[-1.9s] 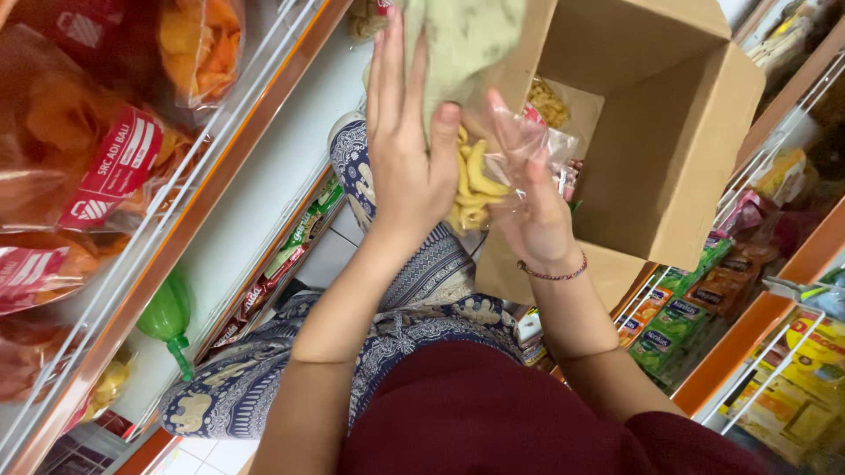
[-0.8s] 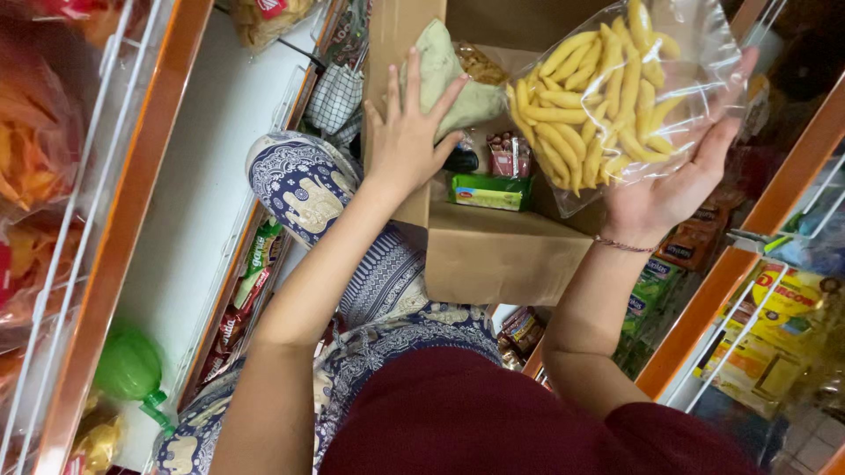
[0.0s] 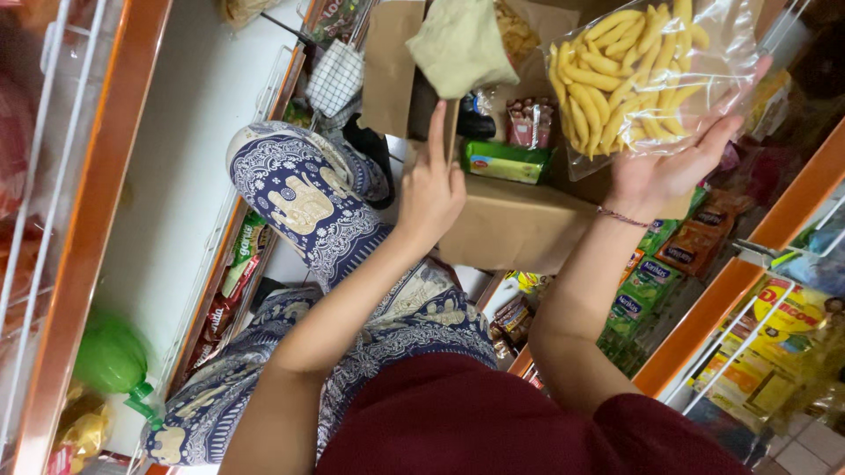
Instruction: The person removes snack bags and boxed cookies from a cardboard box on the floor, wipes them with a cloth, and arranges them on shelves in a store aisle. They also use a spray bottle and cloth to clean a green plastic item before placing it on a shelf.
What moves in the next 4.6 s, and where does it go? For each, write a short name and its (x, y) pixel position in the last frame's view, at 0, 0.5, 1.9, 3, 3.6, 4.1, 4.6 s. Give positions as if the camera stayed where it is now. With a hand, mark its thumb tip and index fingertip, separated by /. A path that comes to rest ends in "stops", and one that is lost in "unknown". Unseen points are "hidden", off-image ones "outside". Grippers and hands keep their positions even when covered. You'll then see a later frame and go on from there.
clear bag of yellow stick snacks: (640, 79) (654, 65) (351, 152) (300, 72) (304, 68) (376, 148) (270, 297)
black and white checkered cloth: (335, 79) (335, 79) hidden (397, 78) (397, 73) (384, 167) (363, 326)
large open cardboard box: (528, 119) (603, 66) (595, 62) stops
left hand: (454, 166)/(432, 102) (513, 97)/(501, 31) (308, 190)/(303, 142) (294, 112)/(279, 86) (298, 107)/(278, 74) (314, 195)/(330, 148) (320, 253)/(342, 213)
right hand: (744, 114)/(764, 65) (752, 106)/(772, 56) (390, 175)/(361, 130) (358, 122)/(371, 109) (390, 97)/(390, 90) (403, 155)/(395, 125) (325, 313)/(285, 249)

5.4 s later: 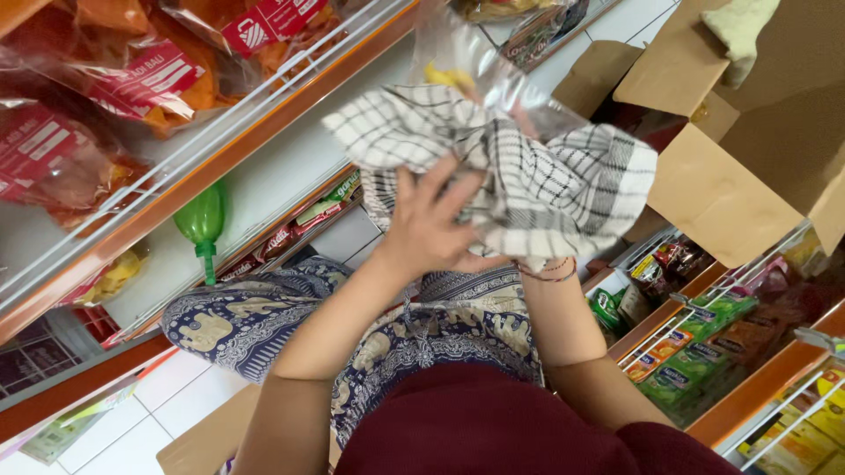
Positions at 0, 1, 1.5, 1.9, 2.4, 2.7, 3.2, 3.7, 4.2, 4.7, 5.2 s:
clear bag of yellow stick snacks: (462, 73) (454, 91) (392, 147) (331, 158) (267, 297) (210, 278) (6, 269) hidden hidden hidden hidden
black and white checkered cloth: (495, 172) (383, 182) (313, 190) (355, 257) (146, 211) (156, 405) (141, 411) outside outside outside outside
left hand: (508, 249)/(503, 210) (369, 201)/(379, 176) (393, 245)/(381, 211) (369, 306)/(385, 289) (145, 240)/(175, 238) (86, 365)/(98, 311) (73, 388)/outside unknown
right hand: (554, 156)/(516, 124) (558, 114)/(526, 56) (411, 177)/(397, 124) (383, 159)/(338, 171) (304, 273)/(260, 263) (261, 228)/(199, 206) (126, 325)/(28, 215) unknown

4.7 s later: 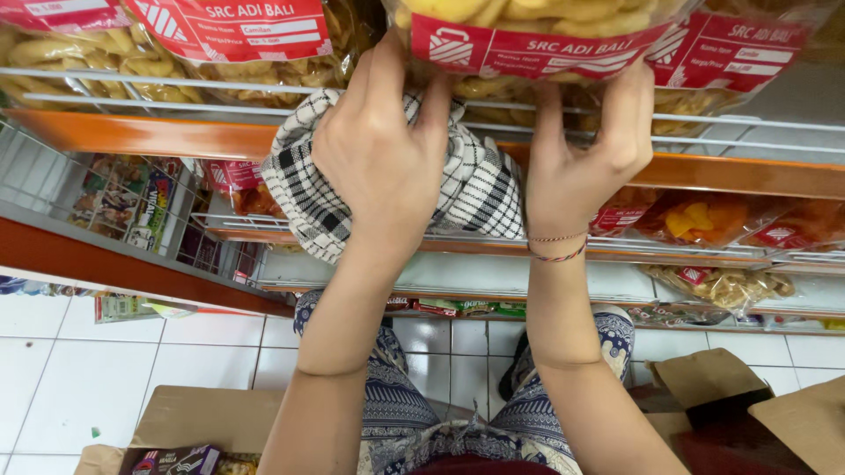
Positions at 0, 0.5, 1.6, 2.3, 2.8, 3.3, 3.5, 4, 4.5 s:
clear bag of yellow stick snacks: (535, 33) (375, 95) outside outside outside outside (1, 19) (1, 19) hidden
black and white checkered cloth: (409, 178) (333, 296) (37, 200) (38, 193) (8, 182) (42, 185) (3, 187) (121, 299) outside
left hand: (443, 69)/(404, 31) (303, 171)/(235, 136) outside outside outside outside outside (255, 196)/(211, 182) (798, 396)/(817, 381)
right hand: (548, 79)/(607, 42) (437, 137)/(517, 86) (97, 59)/(49, 34) (99, 48)/(42, 15) (93, 47)/outside (116, 55)/outside (135, 73)/(73, 31) (282, 329)/(294, 175) (720, 369)/(758, 353)

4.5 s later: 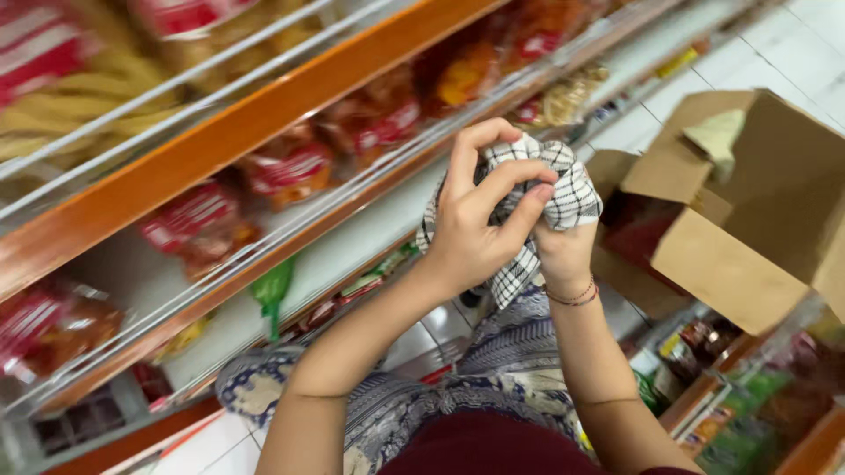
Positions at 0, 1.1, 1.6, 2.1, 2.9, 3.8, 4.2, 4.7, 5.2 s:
black and white checkered cloth: (535, 198) outside (672, 260) (641, 242) stops
large open cardboard box: (746, 205) (766, 212) (730, 215) (719, 219) (702, 219) stops
clear bag of yellow chips with red label: hidden (843, 141) (843, 141) (739, 171) (769, 169) outside outside (638, 144) (511, 46)
left hand: (548, 189)/(547, 169) (663, 221)/(677, 228) (639, 246)/(649, 238) (673, 230)/(678, 221) (684, 225)/(671, 223) (749, 249)/(774, 218) (726, 176)/(721, 173) (587, 99)/(578, 81) (482, 153)/(418, 76)
right hand: (526, 195)/(540, 163) (811, 259)/outside (638, 271)/(634, 260) (619, 228)/(630, 237) (665, 226)/(656, 227) (747, 282)/(822, 250) (656, 262)/(692, 209) (542, 220)/(553, 165) (511, 130)/(526, 41)

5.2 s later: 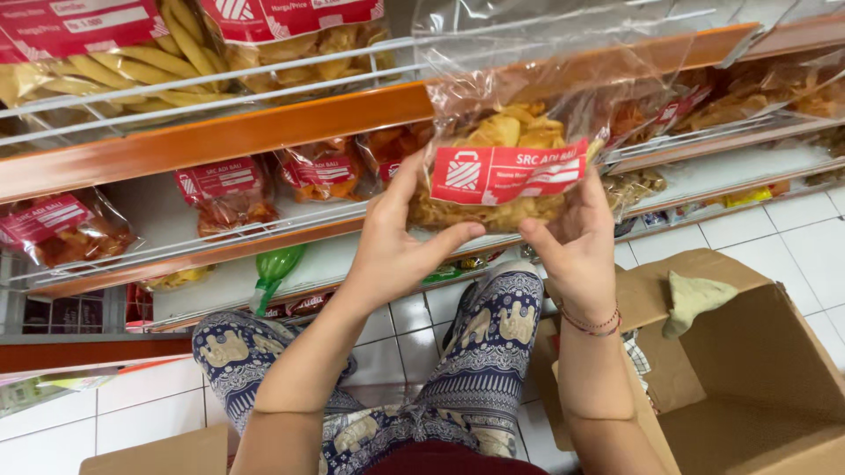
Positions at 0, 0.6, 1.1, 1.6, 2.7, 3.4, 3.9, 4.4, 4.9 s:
pale green cloth: (693, 301) (693, 301) (693, 301) (693, 301) (693, 301) (693, 301) (693, 301) (708, 317) (748, 360)
black and white checkered cloth: (635, 354) (635, 354) (635, 354) (635, 354) (635, 354) (635, 354) (596, 395) (620, 364) (699, 368)
clear bag of yellow chips with red label: (508, 158) outside outside outside outside hidden hidden hidden hidden
left hand: (481, 230)/(450, 142) (414, 16)/outside (422, 16)/outside (414, 18)/outside (481, 76)/(486, 60) (681, 347)/(688, 343) (670, 351)/(693, 344) (677, 323)/(721, 305) (720, 343)/(777, 326)
right hand: (518, 219)/(563, 145) (539, 14)/outside outside (534, 1)/outside (583, 55)/(617, 23) (682, 372)/(699, 359) (599, 364)/(603, 342) (649, 346)/(633, 342) (775, 375)/(756, 362)

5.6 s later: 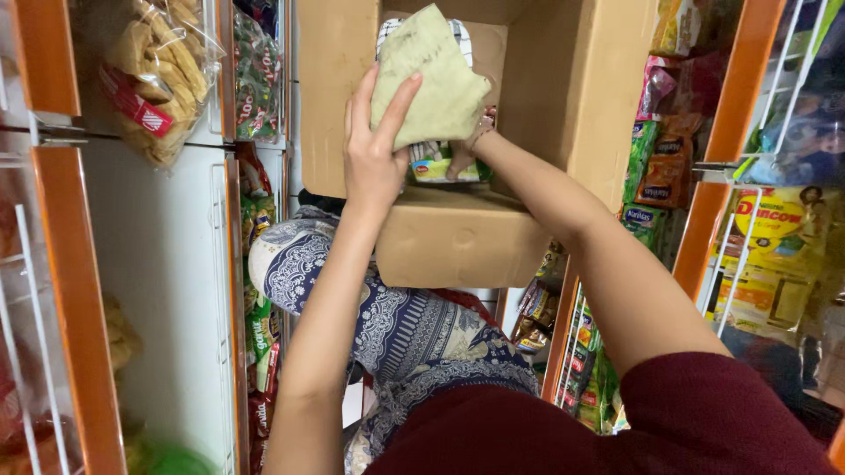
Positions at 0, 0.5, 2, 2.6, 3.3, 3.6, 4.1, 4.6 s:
pale green cloth: (426, 84) (432, 89) (340, 173) (316, 177) (252, 47) (302, 11) outside outside
black and white checkered cloth: (422, 40) (421, 38) (414, 168) (372, 146) (340, 53) (355, 41) outside outside
large open cardboard box: (475, 119) (475, 119) (493, 165) (480, 137) (471, 97) (465, 56) outside outside
green cookie package: (444, 168) (454, 162) (664, 137) (482, 199) (563, 156) (531, 160) (531, 68) outside
red and brown snack packet: (488, 119) (487, 159) (592, 280) hidden hidden hidden hidden hidden
left hand: (396, 142)/(417, 79) (396, 144)/(422, 82) (377, 213)/(372, 189) (400, 191)/(412, 174) (395, 113)/(319, 77) (399, 94)/(319, 40) outside outside
right hand: (409, 124)/(398, 84) (412, 118)/(393, 63) (682, 184)/(618, 134) (515, 241)/(460, 200) (538, 182)/(570, 157) (519, 170)/(537, 159) (520, 72)/(538, 69) outside

